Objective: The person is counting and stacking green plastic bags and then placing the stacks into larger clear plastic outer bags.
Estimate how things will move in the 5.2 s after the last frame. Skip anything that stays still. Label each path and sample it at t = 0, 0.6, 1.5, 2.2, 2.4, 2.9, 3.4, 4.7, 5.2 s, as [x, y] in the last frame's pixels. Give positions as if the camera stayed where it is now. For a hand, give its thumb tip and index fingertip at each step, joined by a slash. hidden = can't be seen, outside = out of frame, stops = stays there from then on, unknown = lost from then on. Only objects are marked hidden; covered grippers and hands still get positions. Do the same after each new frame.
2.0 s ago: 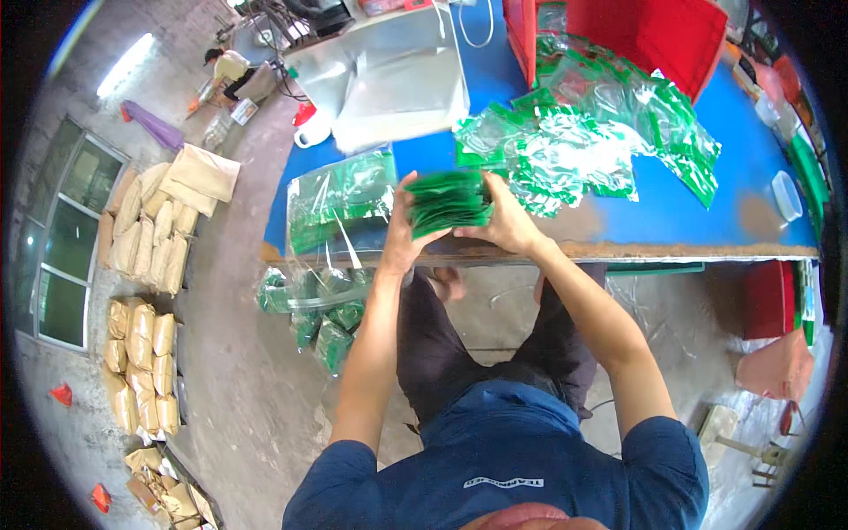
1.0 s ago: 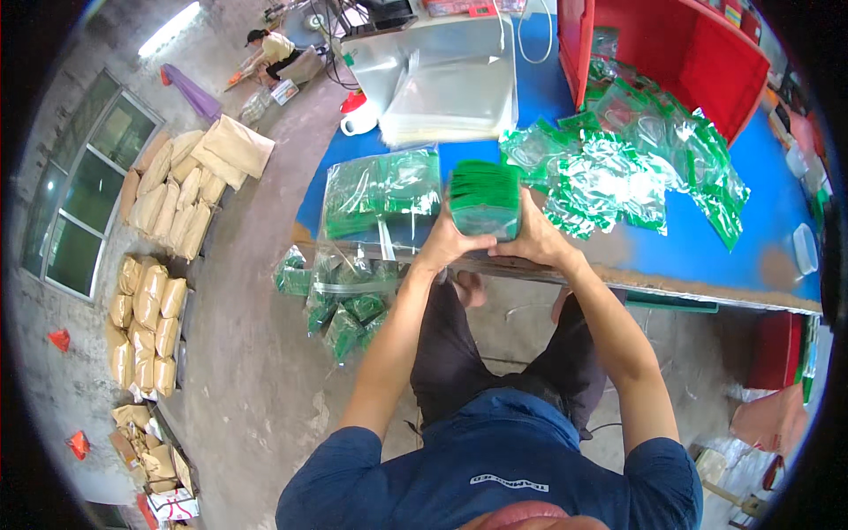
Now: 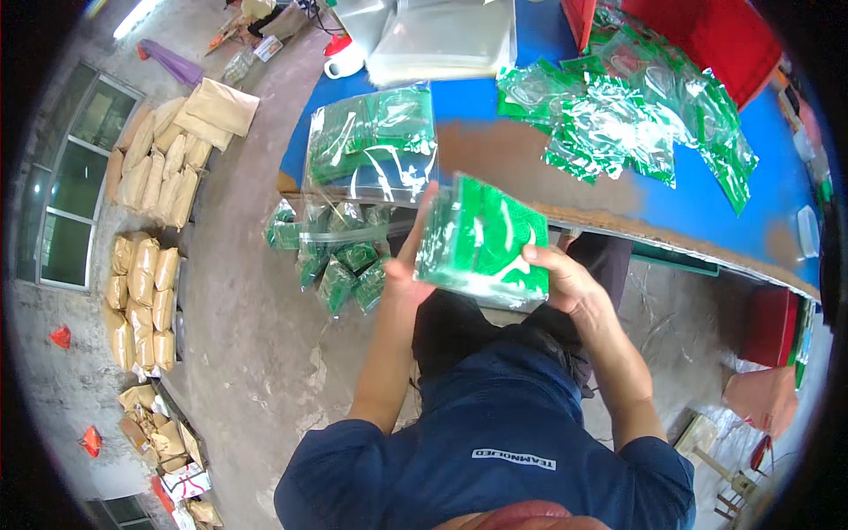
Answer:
thick stack of green plastic bags: [484, 244] [515, 146] [456, 137] [424, 147] [430, 143] [440, 136] [448, 134] [476, 122] [475, 119]
large clear outer bag with green bags inside: [371, 146] [371, 146] [409, 146] [410, 168] [420, 161] [434, 153] [442, 153] [450, 155] [451, 153]
left hand: [450, 238]/[452, 187] [367, 200]/[340, 165] [463, 139]/[461, 138] [359, 138]/[371, 124] [364, 133]/[378, 119] [373, 128]/[392, 118] [399, 138]/[396, 107] [420, 251]/[389, 232] [407, 266]/[396, 261]
right hand: [523, 248]/[496, 235] [513, 179]/[577, 123] [449, 129]/[451, 136] [432, 126]/[449, 122] [441, 125]/[460, 125] [460, 123]/[499, 123] [444, 172]/[479, 137] [426, 215]/[416, 202] [429, 259]/[427, 250]

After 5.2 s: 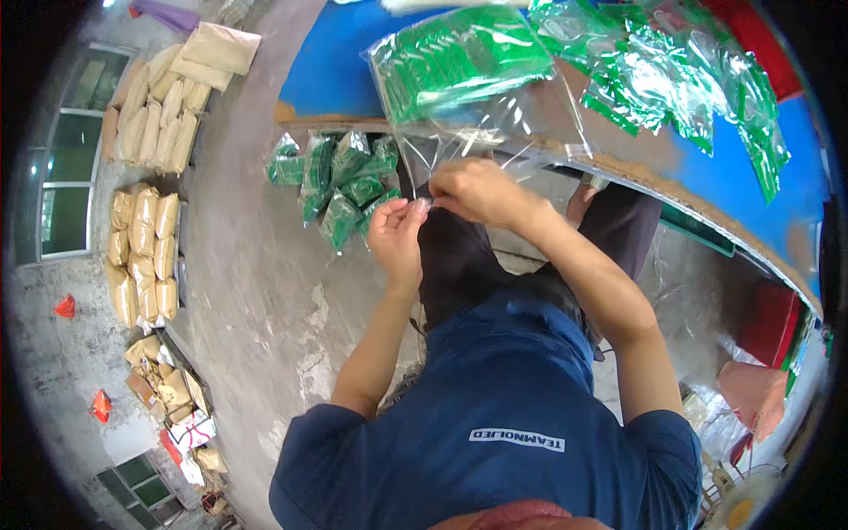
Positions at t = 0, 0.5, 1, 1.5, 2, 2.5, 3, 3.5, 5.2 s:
thick stack of green plastic bags: [498, 49] [503, 56] [502, 58] [513, 62] [485, 14] [490, 25] [499, 60] [507, 109] hidden
large clear outer bag with green bags inside: [468, 86] [473, 86] [466, 79] [472, 88] [435, 13] [437, 25] [455, 56] [457, 115] hidden
left hand: [417, 205]/[404, 200] [436, 58]/[394, 34] [366, 55]/[361, 47] [381, 161]/[396, 149] outside [279, 16]/[296, 11] [304, 55]/[324, 61] [354, 126]/[365, 147] [236, 172]/[229, 162]
right hand: [442, 199]/[439, 189] [509, 238]/[508, 230] [719, 254]/[716, 247] [579, 155]/[569, 139] outside outside outside/[561, 10] [543, 97]/[552, 129] [651, 109]/[662, 89]

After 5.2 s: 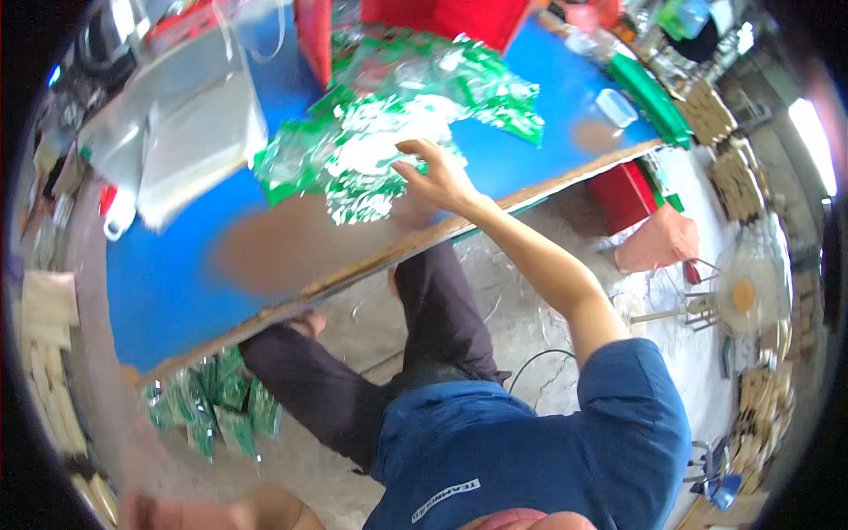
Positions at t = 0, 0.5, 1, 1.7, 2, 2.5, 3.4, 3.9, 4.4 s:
fanned stack of green and clear plastic bags: hidden hidden [432, 147] [322, 266] [321, 287] [330, 290] [312, 302] [306, 303] [303, 327]
right hand: [396, 173]/[397, 146] [374, 154]/[381, 126] [445, 116]/[448, 122] [366, 281]/[349, 247] [388, 209]/[384, 176] [404, 213]/[405, 180] [395, 263]/[385, 220] [363, 257]/[346, 225] [326, 265]/[317, 244]

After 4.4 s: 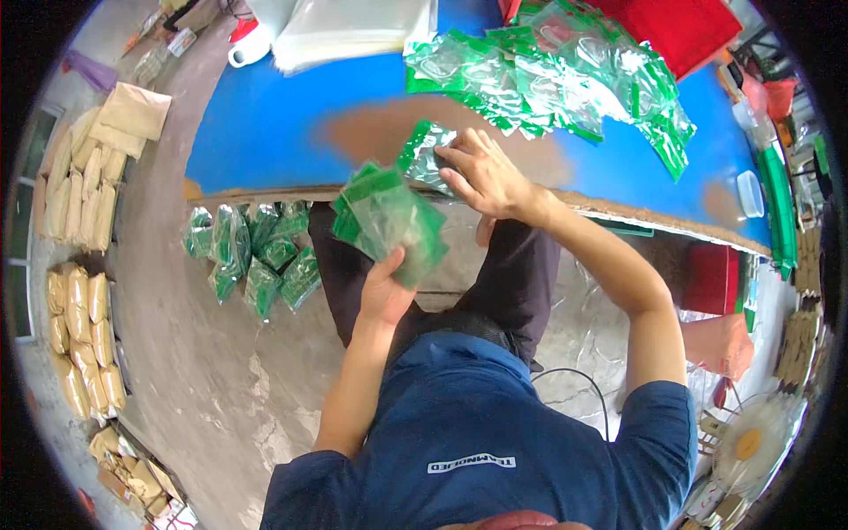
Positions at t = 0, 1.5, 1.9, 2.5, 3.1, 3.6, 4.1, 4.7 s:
fanned stack of green and clear plastic bags: [390, 221] [419, 119] [402, 131] [369, 197] [373, 227] [376, 217] [375, 230] [371, 215]
left hand: [396, 250]/[402, 227] [412, 160]/[361, 92] [410, 157]/[379, 106] [371, 221]/[381, 200] [364, 258]/[371, 235] [380, 252]/[372, 226] [380, 263]/[380, 234] [376, 243]/[375, 223]
right hand: [445, 174]/[444, 153] [430, 157]/[444, 102] [422, 168]/[435, 115] [458, 116]/[468, 85] [449, 172]/[458, 135] [481, 135]/[479, 104] [451, 142]/[454, 111] [427, 133]/[435, 102]

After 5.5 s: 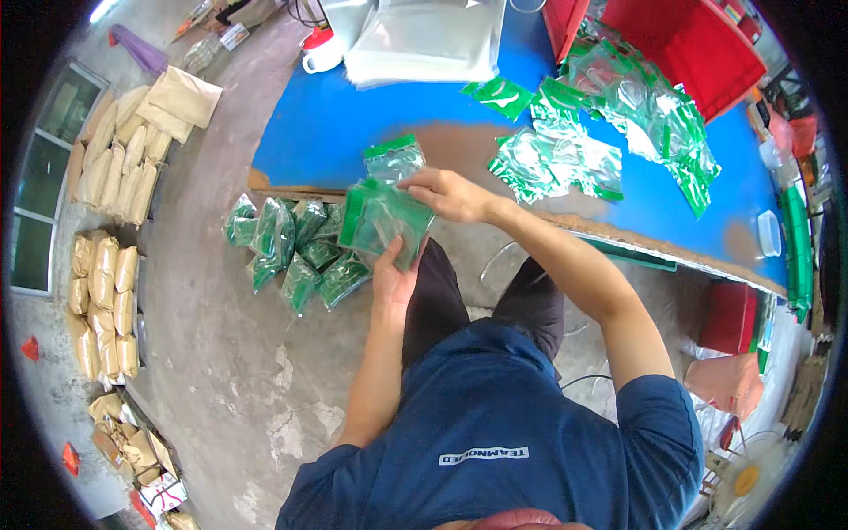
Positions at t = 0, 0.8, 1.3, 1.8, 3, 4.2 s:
fanned stack of green and clear plastic bags: [384, 223] [375, 212] [424, 218] [443, 212] [391, 223] [436, 210]
left hand: [399, 240]/[397, 220] [380, 233]/[373, 211] [412, 250]/[419, 227] [425, 240]/[435, 223] [385, 259]/[398, 226] [422, 250]/[427, 222]
right hand: [411, 195]/[402, 189] [441, 214]/[429, 184] [459, 208]/[459, 220] [498, 226]/[494, 200] [458, 184]/[450, 161] [494, 192]/[501, 193]

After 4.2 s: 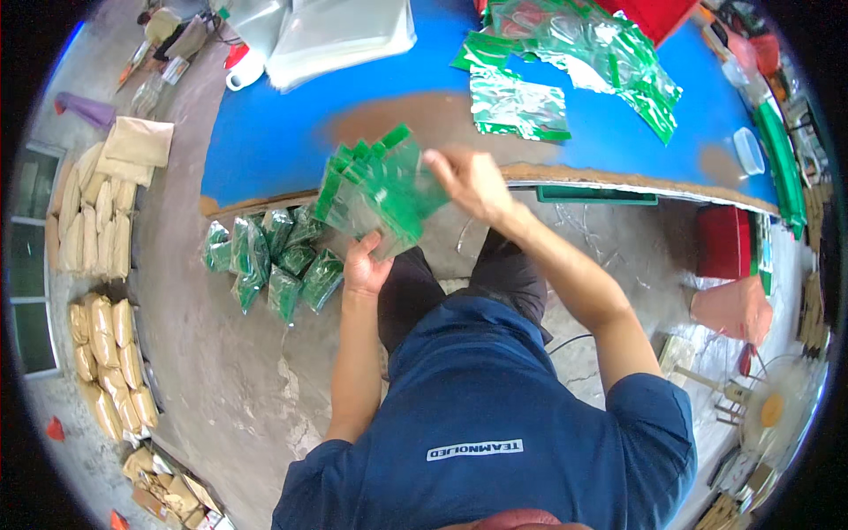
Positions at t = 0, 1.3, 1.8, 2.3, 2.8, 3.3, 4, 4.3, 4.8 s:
fanned stack of green and clear plastic bags: [375, 193] [353, 176] [378, 182] [375, 186] [399, 184] [392, 167] [389, 188] [359, 126] [410, 120]
single green plastic bag: [482, 52] [482, 52] [482, 52] [482, 52] [513, 54] [423, 127] hidden hidden hidden
single clear bag with green header: [537, 111] [537, 111] [537, 111] [537, 111] [442, 150] hidden hidden hidden hidden
left hand: [371, 237]/[373, 207] [381, 205]/[364, 182] [385, 224]/[392, 178] [384, 216]/[377, 193] [393, 218]/[397, 195] [377, 217]/[397, 183] [385, 224]/[385, 199] [387, 176]/[366, 140] [421, 150]/[369, 90]
right hand: [426, 161]/[438, 160] [439, 141]/[426, 174] [445, 154]/[418, 159] [477, 106]/[449, 126] [460, 72]/[477, 49] [461, 157]/[454, 159] [431, 192]/[427, 174] [406, 176]/[434, 72] [424, 157]/[439, 87]

